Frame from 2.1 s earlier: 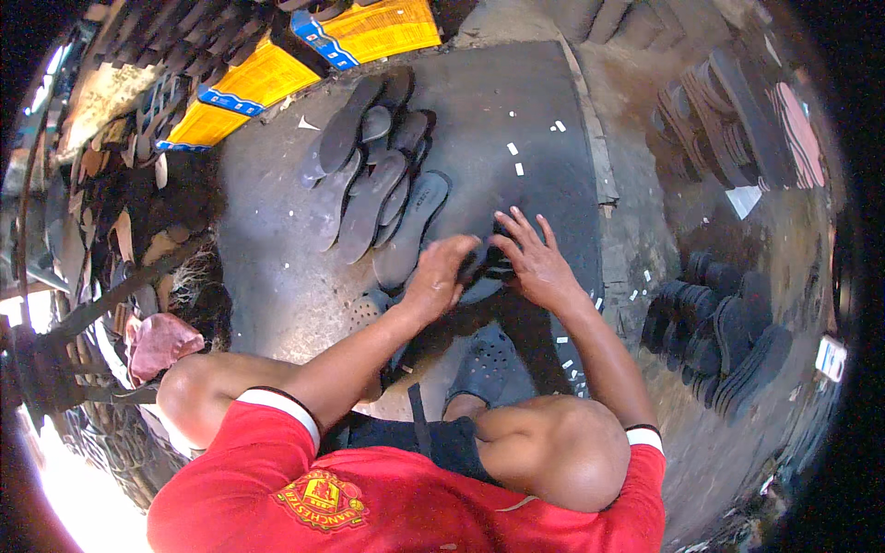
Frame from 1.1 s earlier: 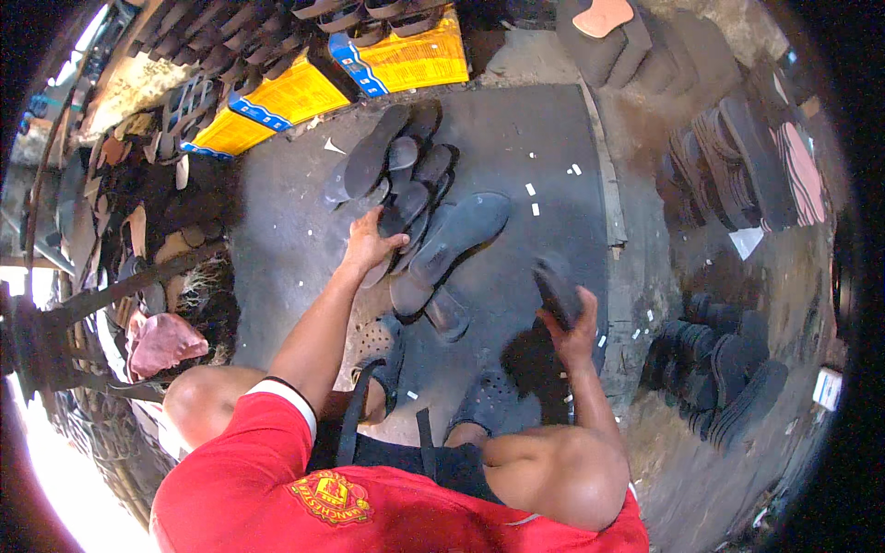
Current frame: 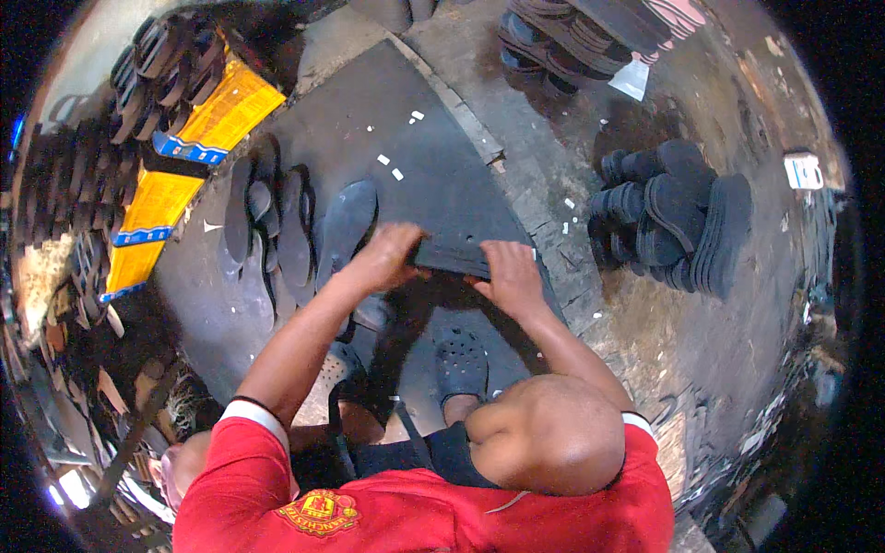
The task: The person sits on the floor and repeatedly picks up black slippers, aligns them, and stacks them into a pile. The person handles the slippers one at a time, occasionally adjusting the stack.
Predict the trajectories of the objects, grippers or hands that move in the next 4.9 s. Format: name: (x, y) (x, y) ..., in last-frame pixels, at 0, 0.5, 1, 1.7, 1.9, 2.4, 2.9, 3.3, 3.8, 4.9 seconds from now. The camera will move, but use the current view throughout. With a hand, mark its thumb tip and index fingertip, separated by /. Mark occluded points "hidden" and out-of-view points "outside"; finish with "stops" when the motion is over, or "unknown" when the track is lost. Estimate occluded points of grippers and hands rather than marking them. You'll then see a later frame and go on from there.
bundle of black slipper soles: (451, 257) (450, 263) (696, 157) (698, 213) stops
blue-black slipper sole: (346, 229) (346, 229) (346, 229) (346, 229) (346, 229) (359, 235) (404, 188) (424, 182) (432, 187) (432, 187)
bunch of dark grey slipper soles: (295, 228) (295, 228) (295, 228) (295, 228) (295, 228) (292, 226) (312, 248) (312, 248) (312, 246) (366, 293)
left hand: (425, 273)/(428, 236) (418, 278)/(420, 235) (678, 189)/(652, 160) (528, 137)/(503, 108) (394, 321)/(398, 274) (314, 253)/(286, 260) (262, 218)/(221, 212) (381, 244)/(333, 229) (309, 270)/(282, 266) (314, 249)/(320, 250)
right hand: (472, 283)/(484, 248) (466, 289)/(481, 254) (767, 241)/(779, 244) (780, 250)/(781, 233) (478, 242)/(480, 216) (360, 247)/(385, 238) (412, 204)/(429, 194) (430, 194)/(451, 172) (400, 233)/(368, 223) (401, 325)/(407, 288)

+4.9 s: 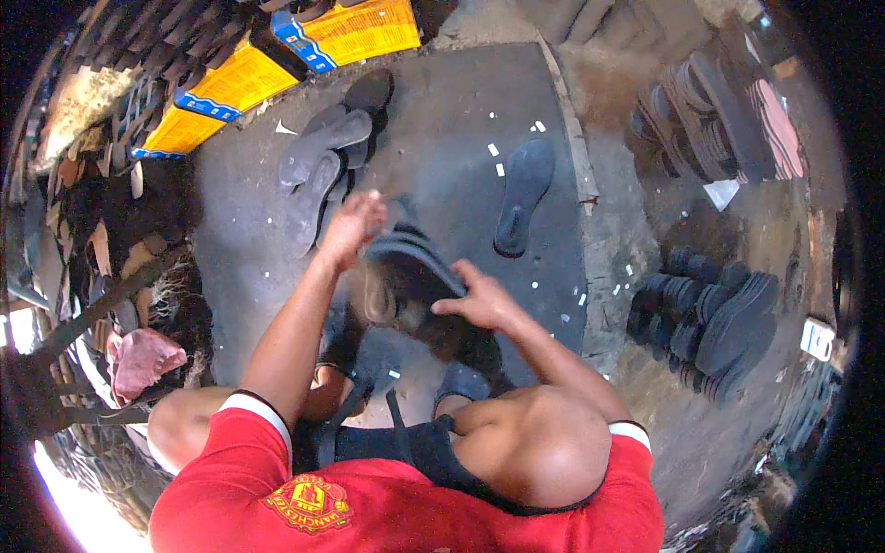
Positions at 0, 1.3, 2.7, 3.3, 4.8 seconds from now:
blue-black slipper sole: (523, 196) (523, 196) (525, 187) (486, 194) (558, 195)
bunch of dark grey slipper soles: (412, 263) (496, 290) (765, 317) stops
dusty grey slipper sole: (326, 144) (326, 144) (326, 144) (326, 144) (521, 193)
left hand: (378, 198)/(381, 201) (462, 297)/(482, 265) (406, 263)/(355, 241) (308, 160)/(291, 130) (481, 270)/(478, 251)
right hand: (436, 309)/(453, 275) (503, 324)/(531, 300) (498, 207)/(537, 197) (468, 212)/(479, 194) (535, 214)/(536, 196)

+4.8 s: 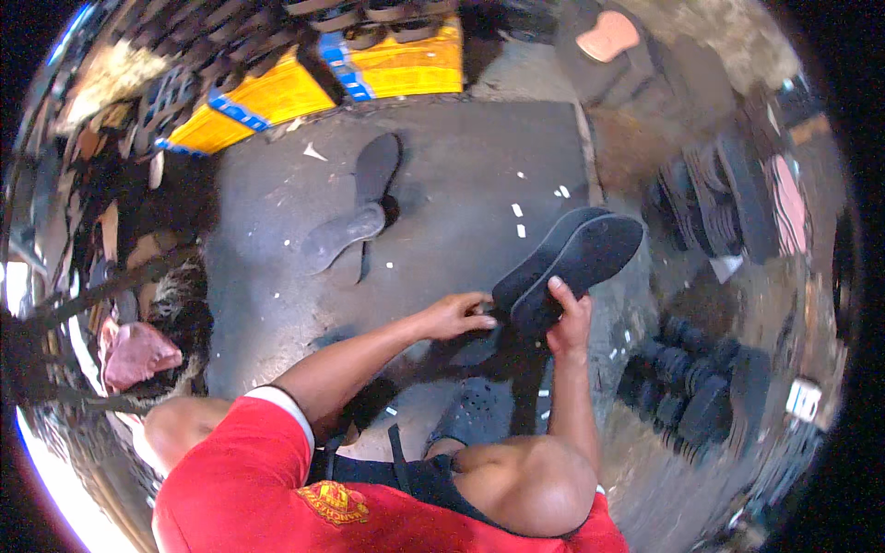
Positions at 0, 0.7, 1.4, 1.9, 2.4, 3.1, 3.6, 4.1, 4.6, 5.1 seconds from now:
blue-black slipper sole: (578, 270) (541, 340) (500, 319) (654, 412) (725, 442) (731, 421) stops
dusty grey slipper sole: (342, 236) (342, 236) (342, 236) hidden hidden (328, 248) (416, 266) (589, 246) (556, 260) (596, 280)
black slipper soles: (376, 169) (376, 169) (376, 169) (376, 169) (376, 169) (376, 169) (376, 169) (508, 261) (489, 282) (500, 265)
thin grey-brown slipper sole: hidden (394, 250) (394, 250) (394, 250) (394, 250) (394, 250) (394, 250) (394, 250) (456, 230) hidden
left hand: (492, 325)/(490, 305) (522, 347)/(560, 326) (464, 304)/(492, 285) (642, 405)/(653, 363) (727, 379)/(714, 354) (381, 212)/(344, 198) (377, 273)/(358, 269) (503, 288)/(500, 239) (422, 269)/(409, 237) (480, 294)/(481, 246)
right hand: (553, 282)/(555, 264) (506, 340)/(543, 320) (499, 340)/(527, 319) (679, 407)/(705, 370) (721, 460)/(712, 456) (745, 498)/(754, 479) (428, 298)/(442, 260) (577, 280)/(589, 268) (559, 300)/(569, 284) (580, 309)/(587, 297)

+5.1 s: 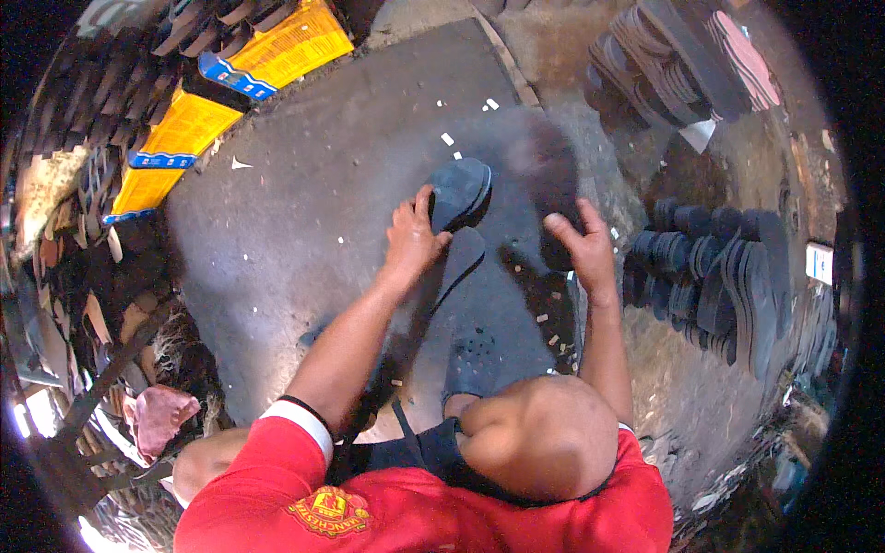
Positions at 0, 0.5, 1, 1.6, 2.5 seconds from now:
dusty grey slipper sole: (549, 182) (425, 285) (463, 213) (531, 197) (813, 317)
black slipper soles: (451, 200) (367, 195) (395, 181) (413, 208) (448, 162)
left hand: (444, 237)/(427, 189) (365, 219)/(338, 189) (398, 206)/(372, 191) (397, 243)/(376, 223) (426, 204)/(414, 171)
right hand: (547, 219)/(553, 205) (463, 284)/(434, 256) (488, 243)/(503, 216) (522, 232)/(543, 223) (768, 295)/(782, 295)

